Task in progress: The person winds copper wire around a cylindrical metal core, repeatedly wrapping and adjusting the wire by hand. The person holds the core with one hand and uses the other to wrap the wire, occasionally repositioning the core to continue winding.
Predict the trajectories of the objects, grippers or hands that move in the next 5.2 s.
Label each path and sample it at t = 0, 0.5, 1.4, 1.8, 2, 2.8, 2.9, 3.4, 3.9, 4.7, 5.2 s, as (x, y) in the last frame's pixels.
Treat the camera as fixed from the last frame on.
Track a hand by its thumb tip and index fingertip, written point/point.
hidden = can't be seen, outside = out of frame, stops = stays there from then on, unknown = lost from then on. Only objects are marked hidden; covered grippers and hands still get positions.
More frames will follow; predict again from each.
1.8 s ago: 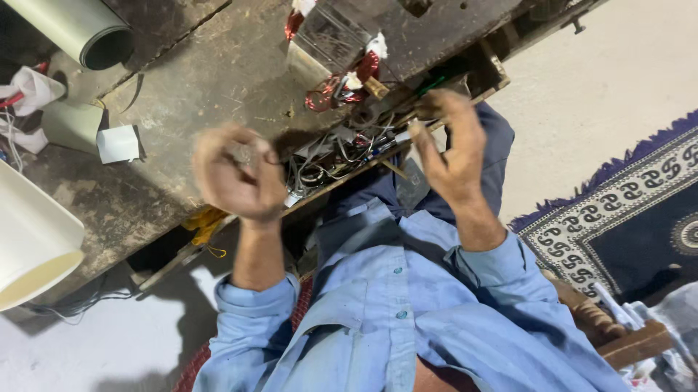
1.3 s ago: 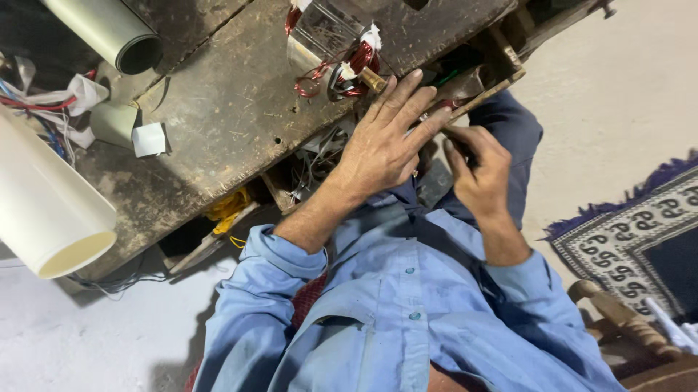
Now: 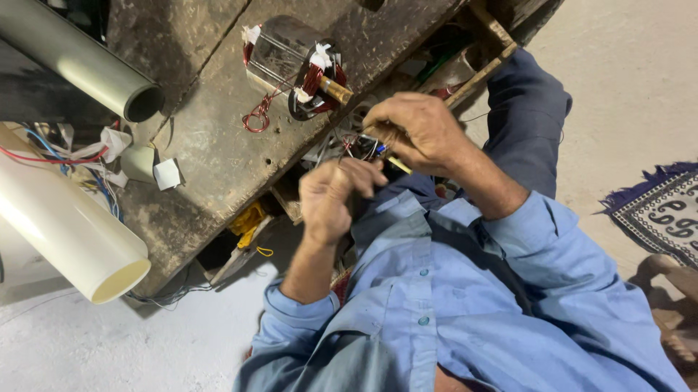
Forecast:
metal motor core with copper coils: (287, 59) (287, 59) (293, 61) (295, 66) (290, 70) (305, 68) (306, 68) (310, 67) (313, 68) (319, 74) (314, 59)
thin copper wire strand: (373, 147) (369, 130) (369, 113) (358, 112) (361, 113) (375, 100) (365, 98) (319, 86) (276, 75) (271, 79) (328, 73)
left hand: (338, 170)/(359, 187) (310, 140)/(327, 150) (283, 91)/(256, 20) (277, 75)/(302, 13) (262, 76)/(283, 12) (263, 75)/(268, 35) (265, 76)/(269, 41) (263, 78)/(269, 33) (260, 64)/(257, 29) (257, 67)/(256, 65) (296, 76)/(274, 24)
right hand: (370, 129)/(368, 119) (384, 141)/(390, 125) (381, 111)/(396, 98) (374, 111)/(390, 101) (371, 120)/(396, 113) (382, 101)/(375, 59) (384, 98)/(378, 59) (385, 103)/(383, 64) (377, 102)/(353, 88) (389, 98)/(355, 96) (380, 101)/(372, 56)

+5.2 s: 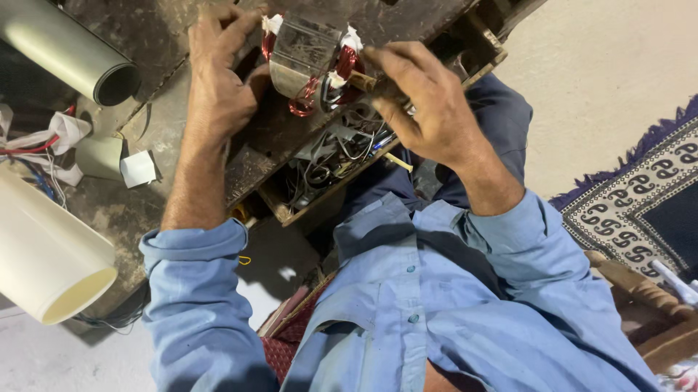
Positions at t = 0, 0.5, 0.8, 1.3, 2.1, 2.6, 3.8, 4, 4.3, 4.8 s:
metal motor core with copper coils: (304, 57) (298, 64) (309, 74) (316, 75) (319, 73) (321, 75) (320, 56) stops
thin copper wire strand: (320, 70) (387, 67) (420, 100) (408, 104) (389, 112) (426, 151) (446, 166) (449, 169) (469, 177) (381, 129)
left hand: (282, 73)/(264, 16) (281, 73)/(270, 32) (293, 77)/(286, 43) (301, 82)/(297, 52) (342, 136)/(327, 57) (353, 113)/(329, 53) (418, 153)/(436, 120) (415, 158)/(419, 135) (434, 172)/(421, 163) (323, 133)/(336, 159)
right hand: (375, 99)/(373, 53) (431, 79)/(415, 65) (449, 102)/(444, 91) (363, 111)/(371, 65) (382, 108)/(396, 106) (437, 156)/(464, 174) (427, 178)/(431, 139) (491, 197)/(490, 181) (547, 161)/(553, 145) (402, 124)/(391, 114)

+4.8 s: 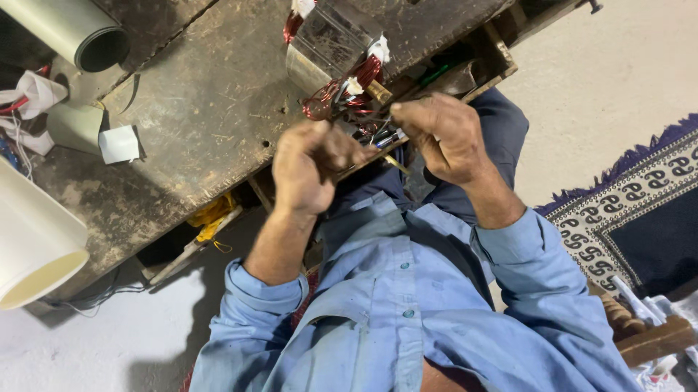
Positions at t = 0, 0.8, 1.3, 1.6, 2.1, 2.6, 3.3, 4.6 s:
thin copper wire strand: (382, 128) (391, 120) (370, 120) (364, 123) (274, 56) hidden hidden hidden
left hand: (322, 126)/(333, 155) (267, 65)/(240, 15) (313, 29)/(324, 23) (311, 27)/(315, 35) (264, 6)/outside (272, 7)/(257, 17) (294, 47)/(287, 7) (291, 61)/(296, 22)
right hand: (403, 126)/(394, 115) (411, 126)/(421, 119) (389, 127)/(399, 126) (374, 127)/(387, 118) (376, 102)/(385, 78) (382, 90)/(361, 88) (383, 99)/(378, 71) (366, 108)/(389, 69)

